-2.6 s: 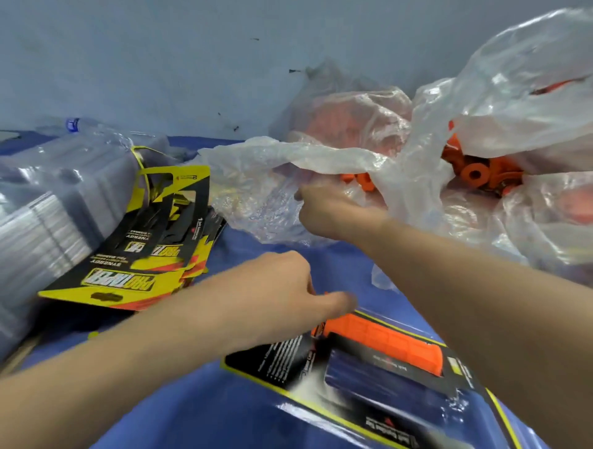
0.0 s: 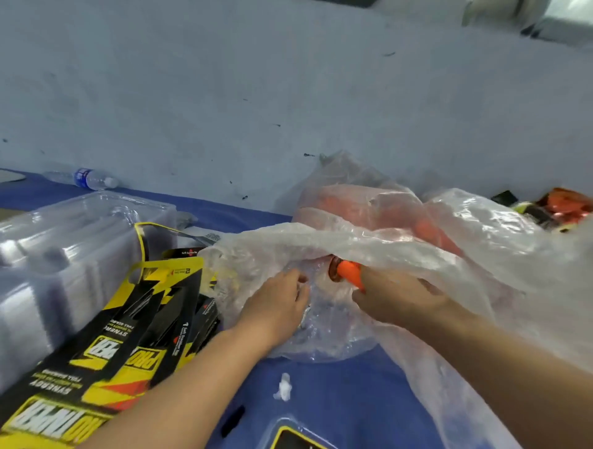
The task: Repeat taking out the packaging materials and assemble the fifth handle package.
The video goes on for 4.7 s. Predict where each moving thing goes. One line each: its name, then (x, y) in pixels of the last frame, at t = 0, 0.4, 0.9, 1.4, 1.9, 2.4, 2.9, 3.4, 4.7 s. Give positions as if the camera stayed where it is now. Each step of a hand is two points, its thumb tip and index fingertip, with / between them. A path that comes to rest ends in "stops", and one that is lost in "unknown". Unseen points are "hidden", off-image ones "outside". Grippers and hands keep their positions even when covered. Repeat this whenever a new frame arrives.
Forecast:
orange handlebar grip: (350, 272) (373, 306) outside hidden outside outside outside outside outside
clear blister pack with printed card: (298, 437) (298, 437) (298, 437) (298, 437) (298, 437) (298, 437) (298, 437) (298, 437) outside
left hand: (306, 284)/(305, 278) (352, 284)/(333, 281) outside unknown
right hand: (358, 285)/(349, 269) (381, 342)/(361, 273) outside unknown

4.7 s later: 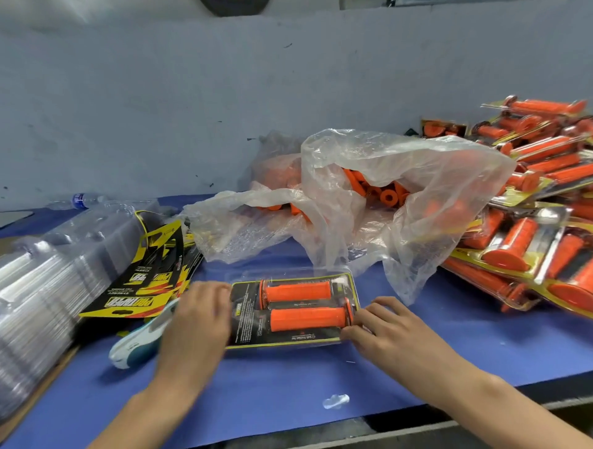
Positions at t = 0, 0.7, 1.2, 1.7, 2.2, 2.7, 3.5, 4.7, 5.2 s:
orange handlebar grip: (309, 318) (321, 324) (338, 316) (339, 325) (329, 311) (312, 303) (284, 298) (300, 323) (301, 320)
clear blister pack with printed card: (283, 312) (294, 314) (315, 309) (307, 333) (305, 340) (301, 328) (305, 315) (319, 326) (320, 320)
left hand: (223, 290)/(229, 292) (324, 344)/(317, 348) (263, 330)/(256, 340) (254, 353)/(263, 345) (254, 367)/(260, 363) (301, 368)/(298, 373) (306, 349)/(301, 353) (290, 364)/(285, 361) (291, 355)/(267, 350)
right hand: (368, 341)/(349, 335) (358, 336)/(362, 339) (379, 330)/(391, 334) (370, 340)/(368, 340) (346, 349)/(342, 353) (310, 400)/(315, 398) (361, 348)/(363, 356) (302, 370)/(315, 376) (304, 365)/(316, 371)

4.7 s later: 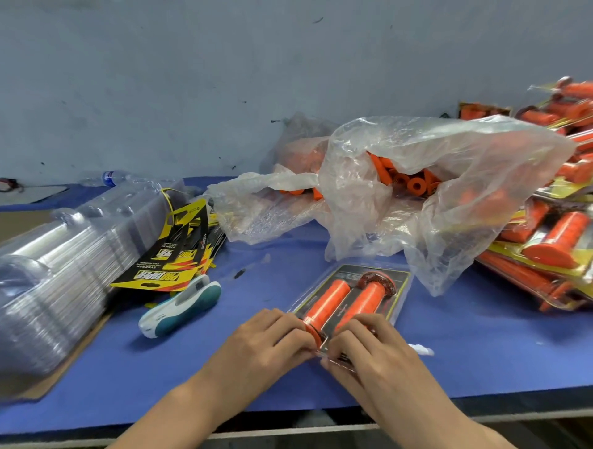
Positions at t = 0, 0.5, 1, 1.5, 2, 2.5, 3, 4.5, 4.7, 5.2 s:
orange handlebar grip: (325, 306) (326, 304) (329, 306) (320, 304) (316, 302) (310, 288) (297, 296) (333, 302) (327, 301) (328, 303)
clear blister pack with printed card: (350, 310) (351, 304) (353, 308) (350, 310) (344, 309) (339, 295) (328, 299) (305, 289) stops
left hand: (314, 347)/(309, 343) (315, 337)/(291, 330) (268, 321)/(278, 319) (274, 301)/(286, 299) (312, 294)/(278, 306) (268, 299)/(267, 319) (259, 308)/(263, 329) (337, 330)/(327, 323) (326, 318)/(317, 322) (334, 327)/(316, 323)
right hand: (327, 353)/(339, 360) (329, 348)/(341, 355) (318, 348)/(333, 357) (295, 345)/(309, 360) (279, 342)/(288, 351) (262, 347)/(276, 337) (270, 349)/(273, 351) (354, 327)/(356, 329) (354, 328)/(357, 329) (338, 324)/(339, 323)

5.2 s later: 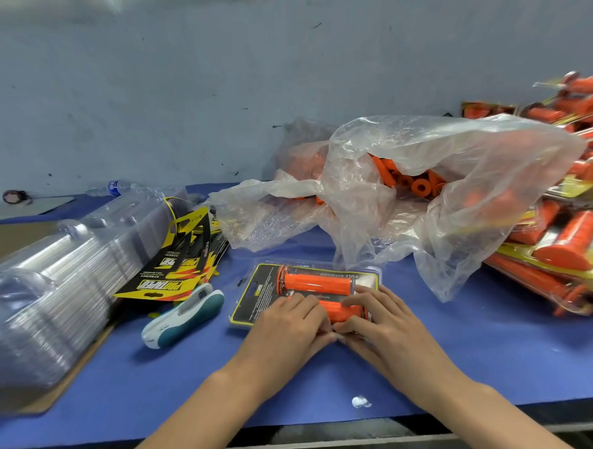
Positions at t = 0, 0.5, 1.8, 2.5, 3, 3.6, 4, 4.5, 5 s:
orange handlebar grip: (332, 311) (319, 309) (332, 306) (323, 304) (318, 305) (328, 302) (329, 300) (348, 304) (362, 306)
clear blister pack with printed card: (308, 296) (308, 297) (309, 292) (313, 293) (318, 294) (324, 290) (325, 290) (321, 307) (339, 333)
white and teal stapler: (183, 317) (200, 306) (307, 348) (318, 362) (326, 369) (221, 308) (192, 319) stops
left hand: (338, 336)/(320, 331) (213, 319)/(197, 304) (327, 302)/(336, 330) (331, 311)/(340, 348) (333, 312)/(342, 346) (233, 309)/(200, 311) (271, 307)/(256, 270) (307, 333)/(301, 335) (257, 316)/(267, 299)
right hand: (342, 333)/(343, 331) (340, 335)/(340, 332) (339, 332)/(335, 325) (336, 340)/(345, 334) (336, 340)/(329, 309) (345, 333)/(341, 328) (349, 324)/(354, 323) (393, 323)/(384, 311) (382, 322)/(381, 320)

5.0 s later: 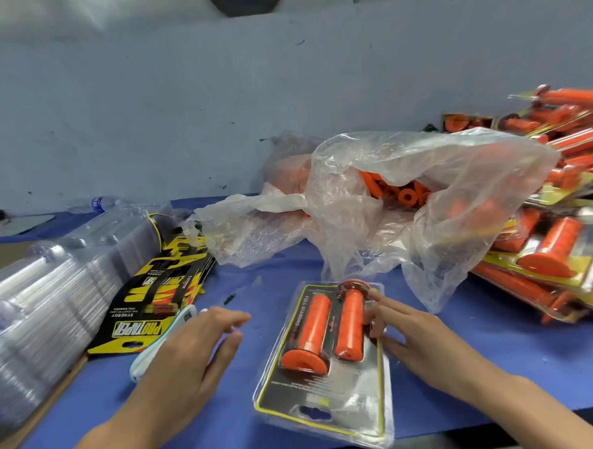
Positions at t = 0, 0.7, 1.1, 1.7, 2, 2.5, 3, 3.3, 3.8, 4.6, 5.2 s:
orange handlebar grip: (351, 322) (319, 304) (307, 296) (315, 303) (300, 304) (283, 301) (282, 300) (279, 299) (284, 294) (289, 291) (303, 296)
clear blister pack with printed card: (329, 352) (337, 339) (332, 310) (348, 317) (327, 318) (305, 316) (303, 320) (298, 320) (295, 314) (304, 309) (333, 309)
left hand: (241, 339)/(252, 320) (274, 339)/(269, 339) (283, 346)/(289, 337) (301, 347)/(292, 345) (282, 347)/(270, 349) (252, 340)/(248, 343) (243, 335)/(241, 340) (239, 333)/(236, 336) (315, 344)/(327, 351) (326, 346)/(325, 346) (270, 334)/(262, 336)
right hand: (372, 338)/(370, 336) (359, 283)/(339, 280) (366, 367)/(351, 348) (338, 340)/(332, 349) (358, 345)/(338, 346) (355, 350)/(352, 352) (367, 350)/(336, 320) (369, 350)/(341, 323) (377, 339)/(345, 314) (346, 369)/(352, 363) (316, 349)/(304, 334)

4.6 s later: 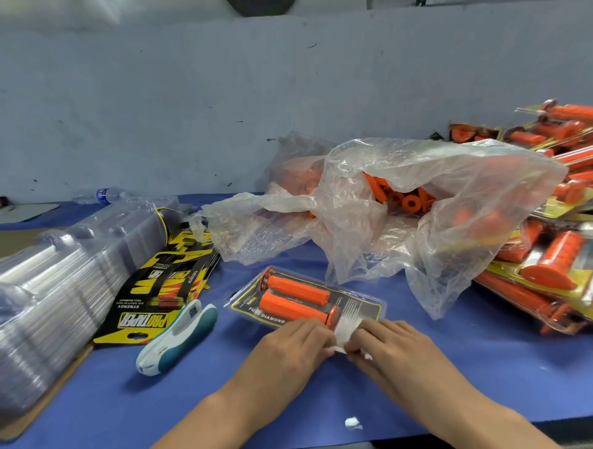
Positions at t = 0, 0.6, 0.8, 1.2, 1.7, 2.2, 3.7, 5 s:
orange handlebar grip: (296, 290) (309, 295) (315, 297) (311, 301) (291, 292) (286, 286) (288, 285) hidden
clear blister pack with printed card: (310, 308) (338, 310) (346, 312) (333, 317) (309, 311) (301, 307) (298, 305) (304, 283)
white and teal stapler: (176, 338) (176, 338) (176, 338) (176, 338) (176, 338) (192, 326) (331, 363) (165, 343)
left hand: (331, 346)/(330, 345) (277, 332)/(268, 333) (286, 340)/(274, 344) (266, 335)/(257, 344) (238, 325)/(234, 330) (205, 337)/(181, 312) (343, 321)/(347, 356) (284, 288)/(274, 283)
right hand: (349, 369)/(356, 363) (320, 348)/(309, 333) (307, 339)/(305, 346) (344, 339)/(347, 350) (367, 345)/(372, 345) (361, 343)/(359, 343) (346, 349)/(342, 327) (339, 272)/(340, 271)

